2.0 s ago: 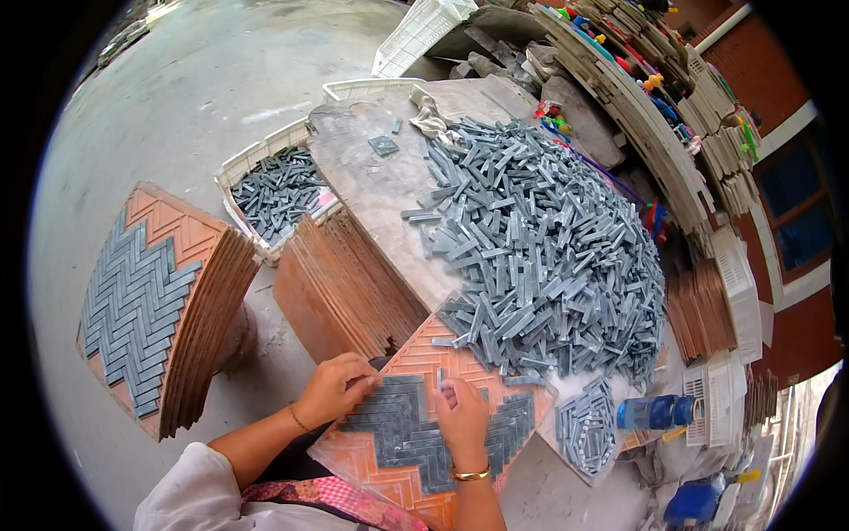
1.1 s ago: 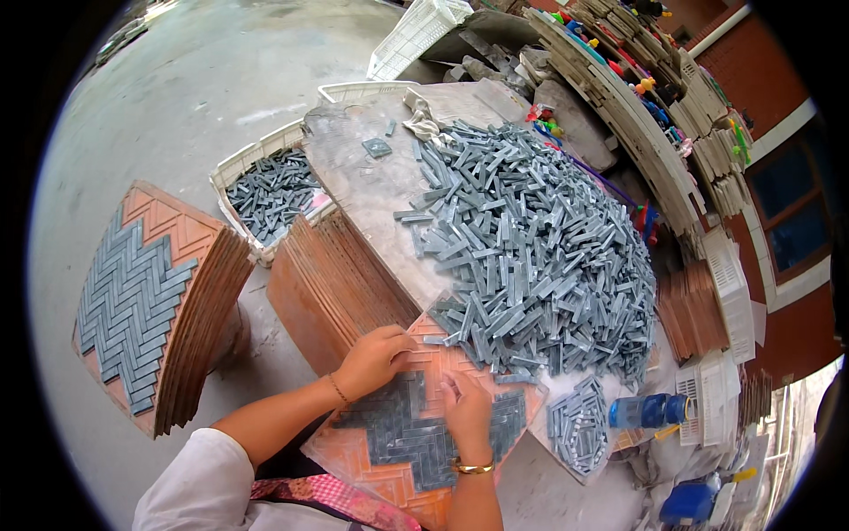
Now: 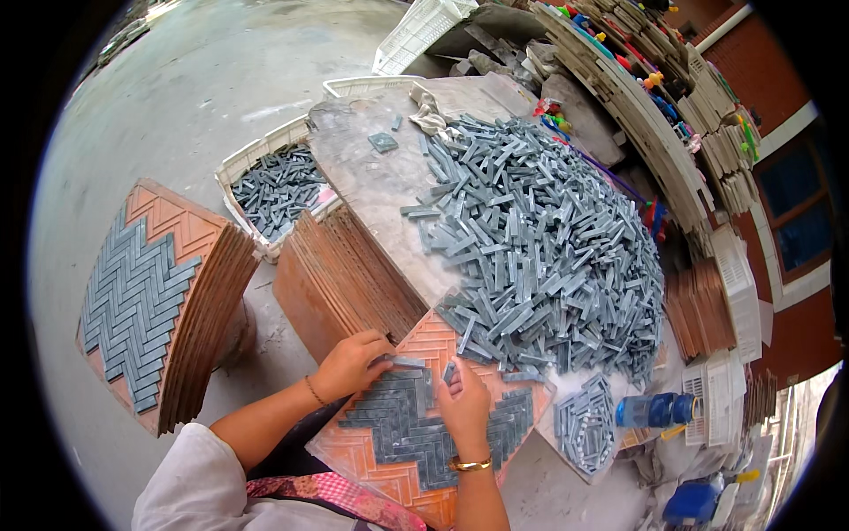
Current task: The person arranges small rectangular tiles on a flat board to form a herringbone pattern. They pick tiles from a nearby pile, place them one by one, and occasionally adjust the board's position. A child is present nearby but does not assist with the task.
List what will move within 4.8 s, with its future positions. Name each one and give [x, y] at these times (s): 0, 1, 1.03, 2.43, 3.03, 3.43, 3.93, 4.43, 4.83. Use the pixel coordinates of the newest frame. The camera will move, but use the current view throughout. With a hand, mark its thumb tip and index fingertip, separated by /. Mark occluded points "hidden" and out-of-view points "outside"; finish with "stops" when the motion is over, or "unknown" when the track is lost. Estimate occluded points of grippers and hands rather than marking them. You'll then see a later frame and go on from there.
gray rectangular tile: [428, 389] [428, 389] [428, 389] [447, 421] [441, 434] [432, 432] [422, 436] [422, 414] [421, 396]
left hand: [389, 366]/[391, 355] [392, 361]/[393, 357] [393, 362]/[393, 357] [442, 428]/[430, 446] [425, 440]/[441, 426] [416, 434]/[427, 416] [403, 434]/[411, 422] [392, 414]/[405, 399] [382, 408]/[389, 397]
right hand: [437, 384]/[451, 362] [434, 385]/[437, 360] [436, 385]/[438, 362] [454, 420]/[455, 423] [467, 430]/[462, 433] [456, 432]/[451, 429] [434, 439]/[436, 432] [416, 433]/[427, 417] [419, 414]/[426, 404]

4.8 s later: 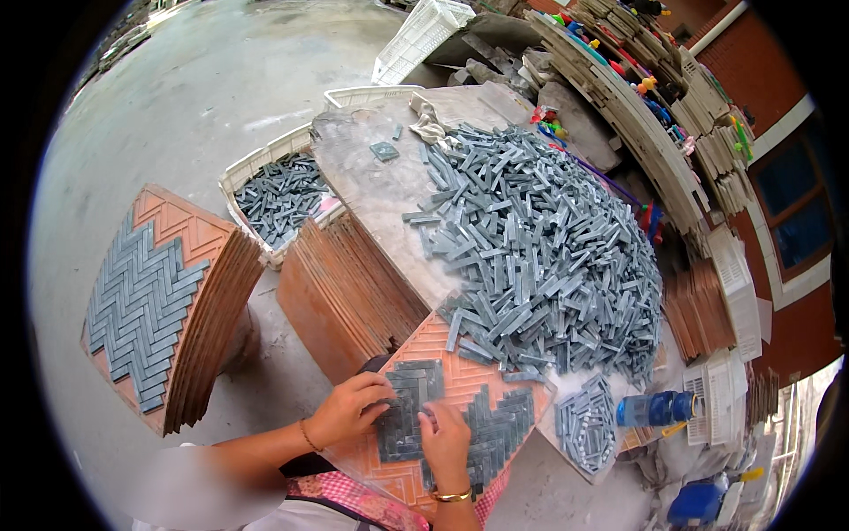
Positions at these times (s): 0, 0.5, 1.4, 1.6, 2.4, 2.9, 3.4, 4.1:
gray rectangular tile: hidden [480, 390] [458, 381] [443, 402] [454, 408] [454, 406] hidden hidden
gray rectangular tile: hidden hidden hidden hidden hidden [493, 353] [459, 396] [459, 397]
left hand: [386, 409]/[392, 398] [418, 419]/[423, 410] [375, 401]/[379, 394] [387, 413]/[391, 406] [427, 419]/[438, 412] [430, 410]/[440, 404] [434, 412]/[438, 404] [433, 408]/[441, 397]
right hand: [422, 415]/[429, 405] [467, 386]/[471, 378] [446, 378]/[456, 377] [455, 384]/[458, 387] [451, 410]/[466, 406] [484, 358]/[492, 345] [472, 402]/[474, 390] [477, 362]/[481, 349]

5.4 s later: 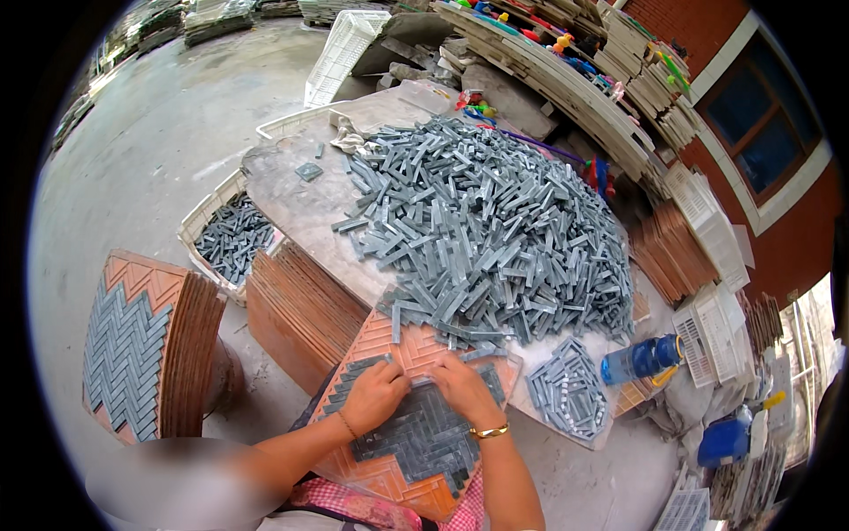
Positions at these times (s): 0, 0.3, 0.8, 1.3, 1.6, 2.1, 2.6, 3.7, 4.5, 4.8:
gray rectangular tile: hidden hidden hidden [461, 348] [460, 380] [460, 384] [451, 372] hidden hidden hidden
gray rectangular tile: hidden hidden hidden hidden [446, 363] [447, 360] [421, 363] [432, 366] hidden hidden
left hand: [406, 391]/[408, 382] [408, 389]/[409, 380] [402, 387]/[409, 380] [402, 390]/[411, 377] [395, 399]/[401, 389] [437, 371]/[441, 359] [408, 372]/[404, 363] [419, 376]/[420, 367] [437, 386]/[445, 374] [441, 395]/[451, 376]
right hand: [434, 379]/[434, 373] [427, 381]/[427, 372] [444, 364]/[442, 355] [456, 353]/[466, 344] [458, 386]/[465, 375] [458, 390]/[463, 379] [452, 383]/[457, 376] [458, 362]/[461, 348] [468, 367]/[470, 360] [485, 360]/[487, 344]

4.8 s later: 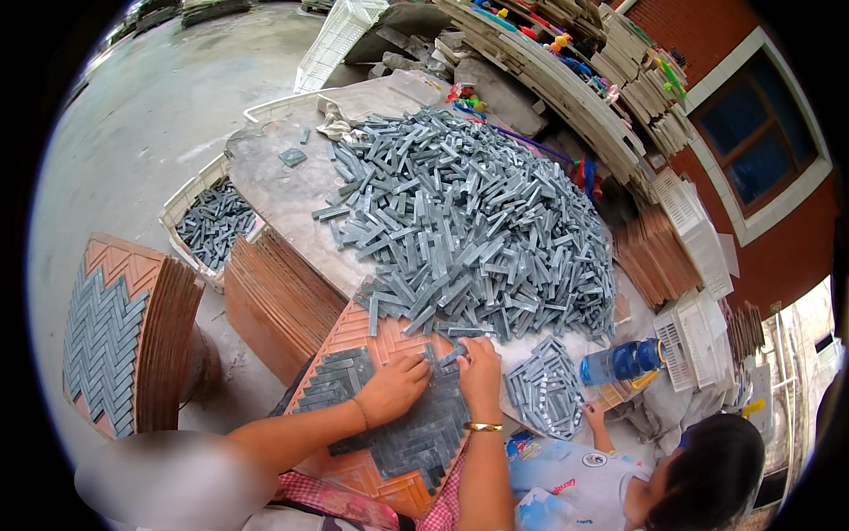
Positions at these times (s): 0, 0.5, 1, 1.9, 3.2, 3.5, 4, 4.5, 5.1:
gray rectangular tile: [452, 354] [445, 361] [399, 364] hidden hidden hidden hidden hidden hidden
gray rectangular tile: [373, 316] [373, 316] [373, 316] [373, 316] [386, 311] [381, 317] [366, 329] [368, 336] hidden
left hand: [418, 391]/[428, 371] [407, 419]/[417, 397] [360, 408]/[364, 396] [358, 372]/[358, 364] [343, 354]/[344, 350] [344, 357]/[345, 351] [348, 350]/[345, 341] [354, 344]/[352, 337] [352, 341]/[351, 337]
right hand: [463, 356]/[465, 341] [461, 364]/[462, 361] [427, 357]/[422, 354] [387, 357]/[396, 353] [391, 317]/[395, 310] [382, 323]/[380, 312] [372, 334]/[369, 321] [390, 334]/[391, 328] [389, 322]/[388, 307]

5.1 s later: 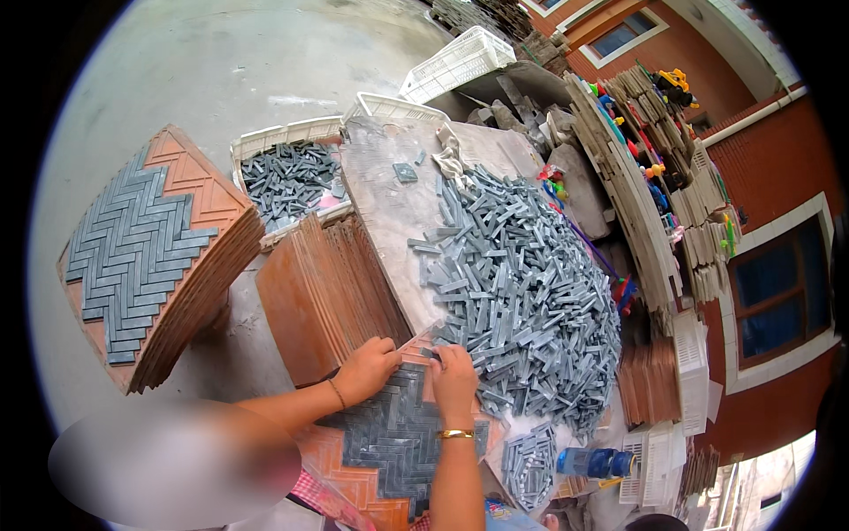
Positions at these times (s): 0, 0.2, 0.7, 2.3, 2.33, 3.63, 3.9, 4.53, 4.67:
gray rectangular tile: [430, 353] [413, 360] [417, 360] [417, 360] [417, 360] hidden hidden hidden hidden
gray rectangular tile: hidden hidden hidden [462, 347] [464, 347] [427, 351] [432, 357] [427, 353] [426, 352]
left hand: [395, 366]/[396, 363] [397, 366]/[399, 358] [403, 360]/[403, 357] [414, 399]/[425, 388] [413, 401]/[424, 390] [412, 397]/[422, 388] [412, 358]/[417, 350] [410, 351]/[412, 347] [412, 350]/[413, 348]
right hand: [433, 363]/[439, 351] [422, 366]/[426, 355] [447, 359]/[452, 349] [457, 349]/[468, 349] [457, 350]/[467, 349] [426, 351]/[433, 340] [446, 363]/[451, 359] [437, 356]/[440, 352] [461, 361]/[461, 360]

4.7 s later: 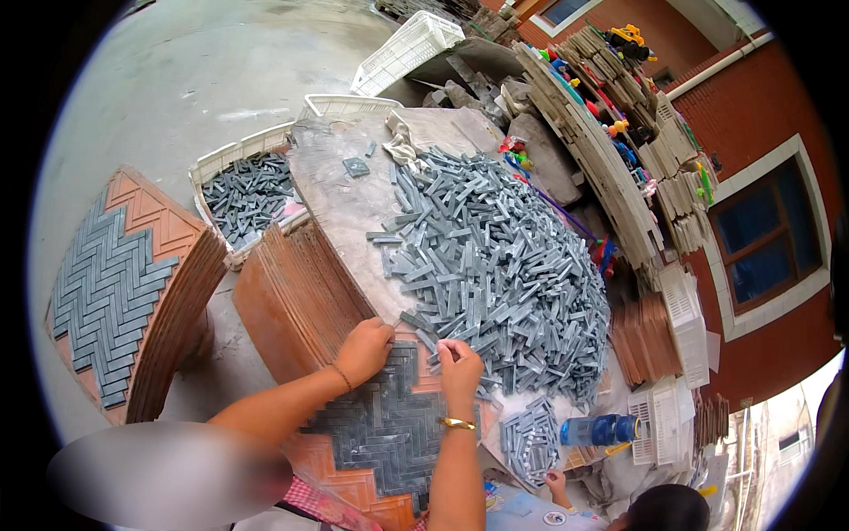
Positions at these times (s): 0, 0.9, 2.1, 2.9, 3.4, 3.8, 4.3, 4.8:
gray rectangular tile: [428, 342] [436, 378] hidden hidden hidden hidden hidden hidden
gray rectangular tile: hidden hidden [454, 366] [434, 380] [433, 380] [428, 380] [435, 377] hidden
left hand: [389, 344]/[389, 341] [398, 370]/[399, 369] [401, 402]/[412, 389] [401, 402]/[413, 388] [399, 401]/[412, 386] [399, 400]/[411, 386] [406, 406]/[420, 383] [407, 418]/[423, 386]
right hand: [440, 347]/[440, 346] [432, 377]/[435, 371] [459, 370]/[463, 365] [451, 378]/[450, 375] [449, 381]/[451, 374] [439, 379]/[441, 373] [471, 382]/[475, 376] [437, 368]/[453, 359]

